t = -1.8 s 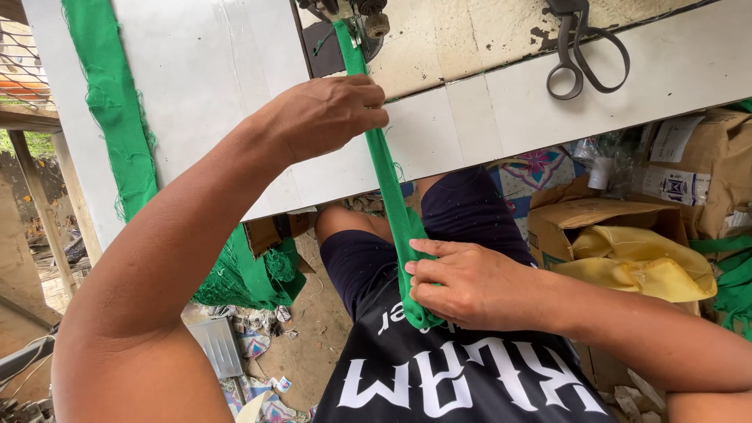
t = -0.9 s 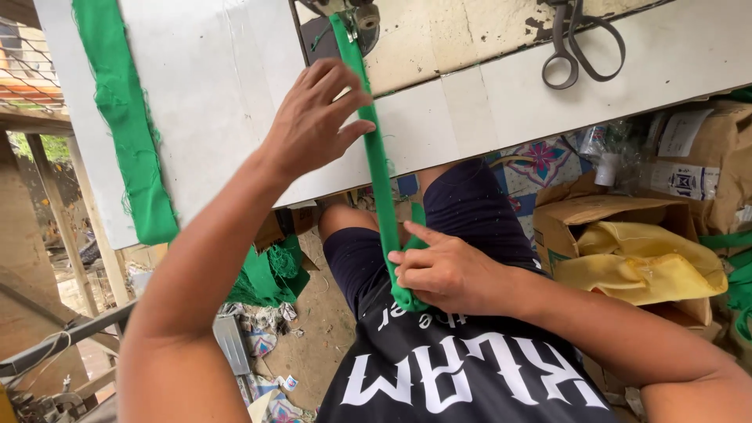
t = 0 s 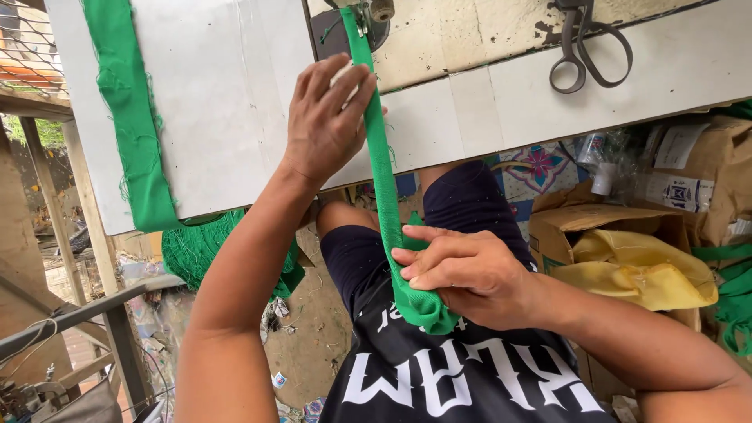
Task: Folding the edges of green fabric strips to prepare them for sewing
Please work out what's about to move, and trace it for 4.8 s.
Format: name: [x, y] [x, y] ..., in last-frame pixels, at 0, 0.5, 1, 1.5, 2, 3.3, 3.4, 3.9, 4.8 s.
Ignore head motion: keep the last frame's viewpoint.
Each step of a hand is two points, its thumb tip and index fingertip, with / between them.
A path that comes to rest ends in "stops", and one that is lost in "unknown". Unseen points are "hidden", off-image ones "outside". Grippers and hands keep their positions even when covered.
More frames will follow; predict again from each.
folded green fabric strip: [383, 176] [390, 179] [381, 169] [381, 170] [382, 159] [388, 174] [392, 197] [392, 177] [401, 195]
left hand: [361, 100]/[370, 75] [372, 99]/[380, 86] [374, 121]/[380, 105] [390, 137]/[380, 104] [391, 110]/[378, 78] [387, 148]/[386, 143] [394, 184]/[395, 177] [378, 148]/[389, 149] [399, 171]/[402, 183]
right hand: [424, 287]/[412, 288] [416, 299]/[418, 291] [400, 280]/[396, 280] [396, 275]/[392, 269] [399, 251]/[394, 245] [399, 231]/[401, 240] [400, 229]/[398, 236] [405, 233]/[406, 240] [414, 242]/[407, 238]

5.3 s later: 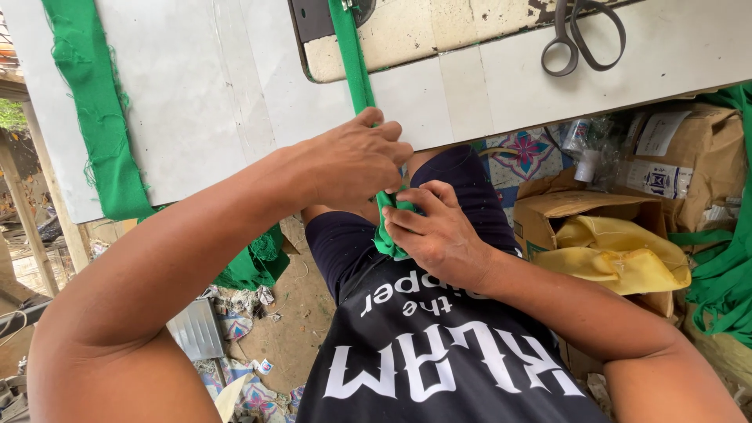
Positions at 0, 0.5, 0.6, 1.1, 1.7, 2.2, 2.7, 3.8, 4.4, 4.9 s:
folded green fabric strip: [363, 100] [384, 177] [384, 178] [386, 180] [385, 171] [373, 136] [365, 137] [361, 151] [361, 122] [366, 113]
left hand: [385, 197]/[380, 192] [366, 138]/[369, 150] [371, 135]/[371, 148] [375, 135]/[372, 151] [376, 132]/[372, 146] [377, 139]/[362, 105] [352, 59]/[360, 50] [371, 130]/[356, 96] [364, 87]/[354, 48] [365, 86]/[358, 69]
right hand: [383, 220]/[389, 223] [386, 211]/[395, 224] [387, 215]/[394, 225] [388, 222]/[392, 224] [395, 229]/[393, 228] [390, 230]/[384, 231] [381, 238]/[375, 232] [374, 230]/[366, 227] [369, 179]/[365, 177] [376, 159]/[370, 156]

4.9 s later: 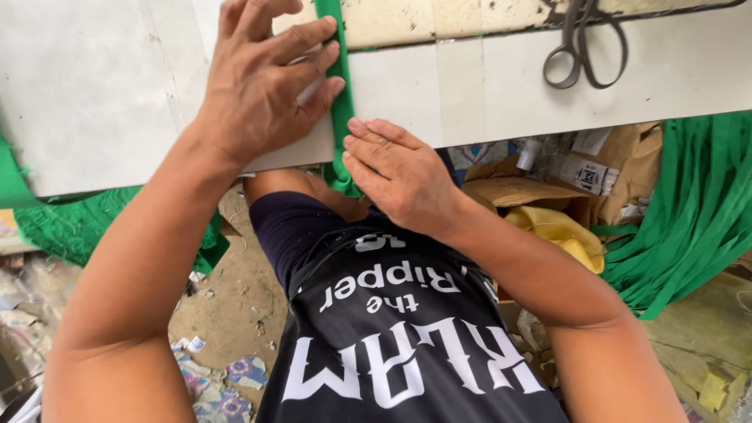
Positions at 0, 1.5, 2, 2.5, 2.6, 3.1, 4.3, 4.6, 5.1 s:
folded green fabric strip: [342, 106] [336, 87] [332, 135] [328, 184] [359, 202] [370, 193] [345, 195] stops
left hand: [343, 71]/[334, 47] [324, 20]/[320, 21] unknown
right hand: [353, 164]/[345, 158] [325, 22]/[331, 18] [358, 92]/[352, 68] [313, 270]/[299, 220] [364, 276]/[359, 268] [424, 239]/[414, 238] [356, 273]/[367, 284] [350, 279]/[359, 286] [354, 286]/[357, 283]

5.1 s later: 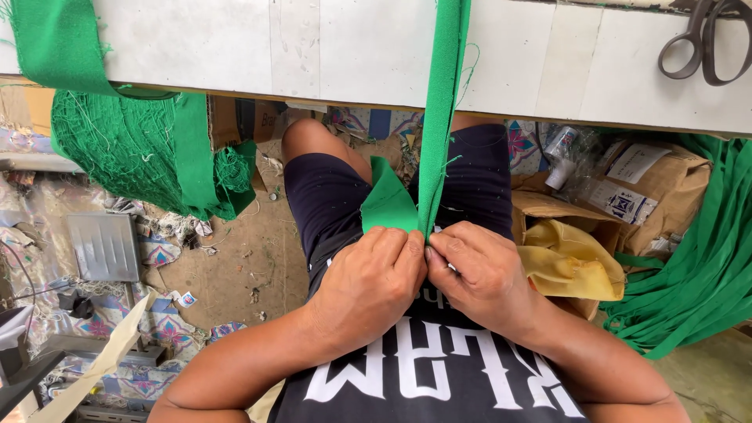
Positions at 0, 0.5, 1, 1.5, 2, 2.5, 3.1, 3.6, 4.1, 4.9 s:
folded green fabric strip: [436, 147] [430, 144] [440, 133] [441, 148] [441, 149] [436, 143] [432, 143] [446, 122] stops
left hand: [420, 248]/[408, 259] [408, 236]/[398, 246] [412, 243]/[400, 251] [446, 110]/[439, 103] [439, 106]/[427, 113] [434, 105]/[424, 116] [439, 106]/[421, 112] outside outside outside/[416, 0]
right hand: [430, 247]/[430, 246] [433, 257]/[422, 241] [434, 234]/[431, 232] [442, 225]/[434, 229] [448, 226]/[449, 233] [449, 224]/[441, 223] [443, 231]/[431, 227] [451, 232]/[437, 233] [459, 229]/[443, 236] [461, 228]/[454, 234]

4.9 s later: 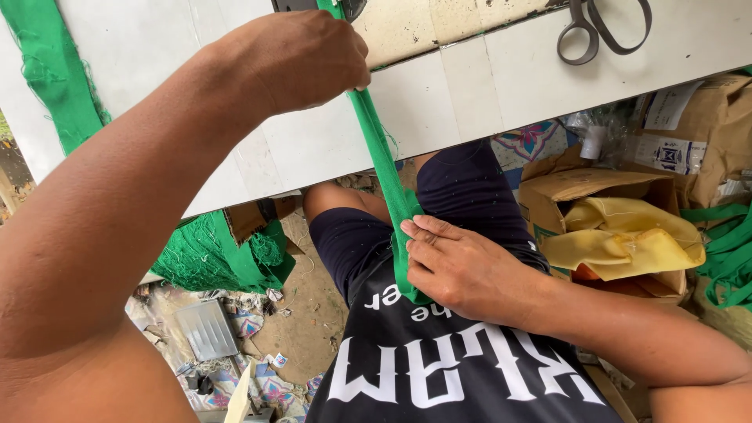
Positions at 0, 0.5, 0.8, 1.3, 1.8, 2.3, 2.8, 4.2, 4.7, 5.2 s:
folded green fabric strip: [383, 165] [367, 168] [369, 164] [369, 168] [364, 152] [375, 154] [375, 155] [362, 132] [357, 110] [356, 119]
left hand: [325, 72]/[332, 83] [332, 66]/[328, 88] [352, 96]/[339, 60] [359, 105]/[348, 70] [348, 74]/[337, 37] [335, 79]/[365, 57] [332, 80]/[338, 99] [361, 106]/[349, 70] [356, 84]/[343, 54] [358, 102]/[342, 99]
right hand: [420, 256]/[419, 261] [394, 263]/[389, 262] [398, 263]/[395, 265] [390, 267]/[391, 262] [383, 231]/[383, 232] [406, 231]/[402, 235] [406, 228]/[404, 234] [379, 175]/[372, 177] [360, 134]/[360, 137] [369, 136]/[363, 135]

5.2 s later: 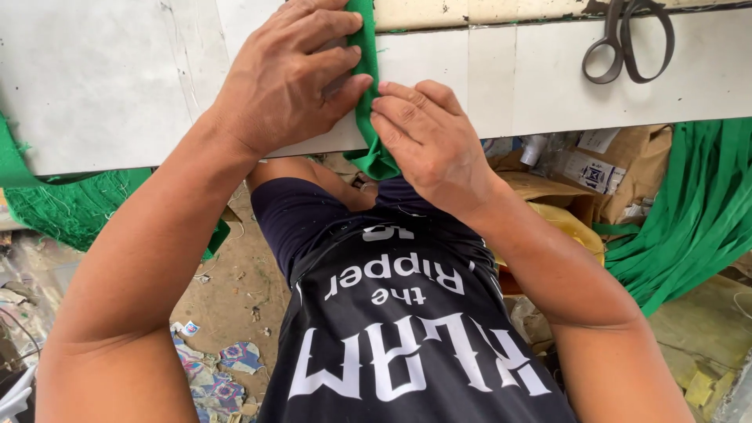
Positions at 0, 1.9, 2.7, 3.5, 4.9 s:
folded green fabric strip: [367, 94] [353, 158] [380, 182] [372, 177] [367, 173]
left hand: [373, 73]/[351, 63] [281, 68]/[273, 47] [395, 269]/[390, 242] [366, 252]/[359, 253] [373, 278]/[369, 263]
right hand: [383, 120]/[372, 115] [339, 224]/[331, 193] [404, 249]/[400, 242] [386, 254]/[392, 265] [381, 271]/[387, 274]

